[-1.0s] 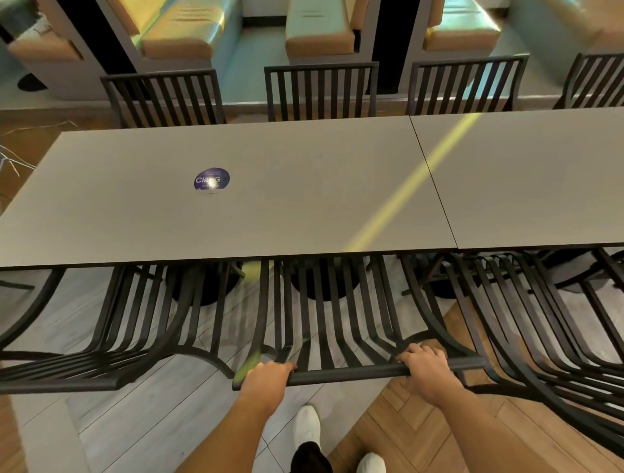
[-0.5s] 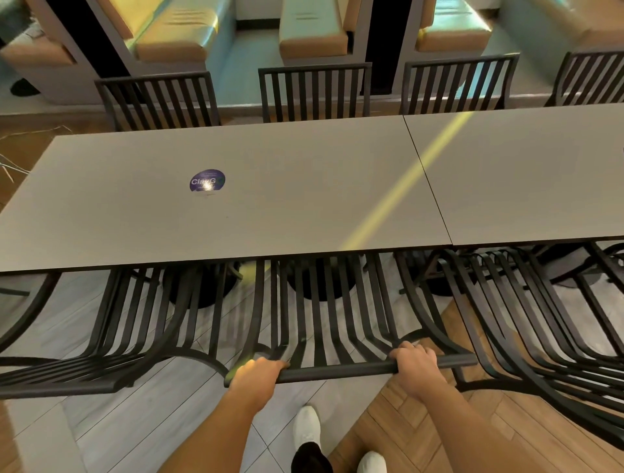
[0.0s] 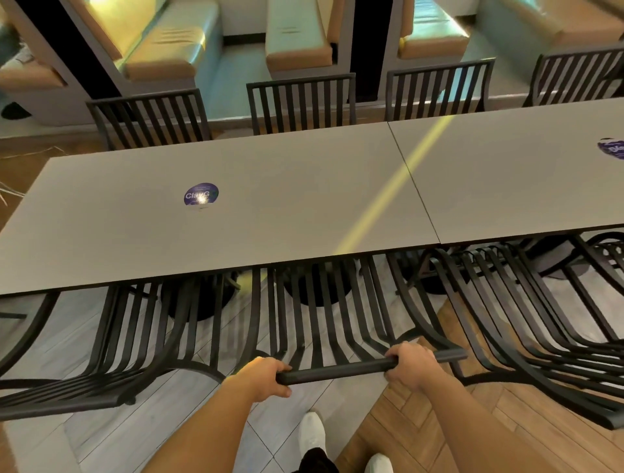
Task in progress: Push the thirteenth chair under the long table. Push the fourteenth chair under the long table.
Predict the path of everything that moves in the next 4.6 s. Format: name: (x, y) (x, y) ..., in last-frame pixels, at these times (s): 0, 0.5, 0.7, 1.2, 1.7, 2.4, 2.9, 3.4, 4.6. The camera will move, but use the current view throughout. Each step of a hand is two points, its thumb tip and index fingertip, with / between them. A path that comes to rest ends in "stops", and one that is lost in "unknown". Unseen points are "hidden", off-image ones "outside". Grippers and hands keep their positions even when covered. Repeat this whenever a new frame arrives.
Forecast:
black slatted armchair: (330, 317) (305, 303) stops
black slatted armchair: (531, 317) (531, 317) (531, 317) (531, 317) (531, 317) (538, 322) (529, 320) (519, 305) (527, 301)
left hand: (290, 393)/(293, 368) (437, 354)/(433, 350) (568, 394)/(555, 388) outside outside outside outside/(616, 370) (598, 356)/(593, 338) (611, 354)/(603, 331)
right hand: (386, 374)/(382, 362) (517, 381)/(511, 375) (623, 416)/(615, 413) outside outside outside outside outside outside

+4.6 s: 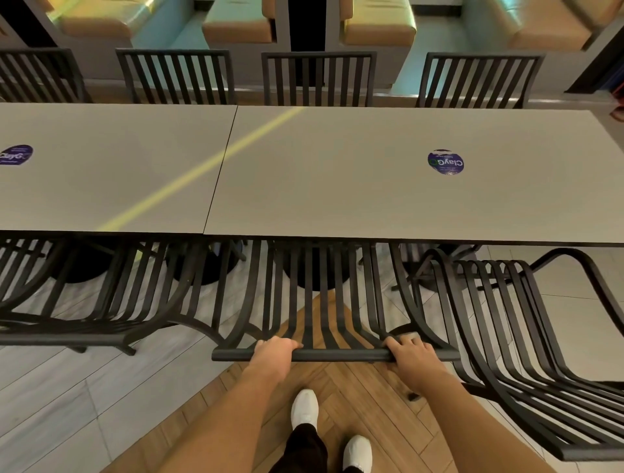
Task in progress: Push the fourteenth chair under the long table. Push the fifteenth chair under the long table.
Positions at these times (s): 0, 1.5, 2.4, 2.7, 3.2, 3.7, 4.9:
black slatted armchair: (322, 304) (348, 298) stops
black slatted armchair: (525, 338) (525, 338) (525, 338) (527, 346) (535, 349) (530, 326) (573, 308)
left hand: (280, 362)/(301, 339) (601, 401)/(583, 398) outside outside outside (594, 400)/(599, 381) (616, 368)/(611, 347)
right hand: (384, 361)/(383, 344) outside outside outside outside outside outside

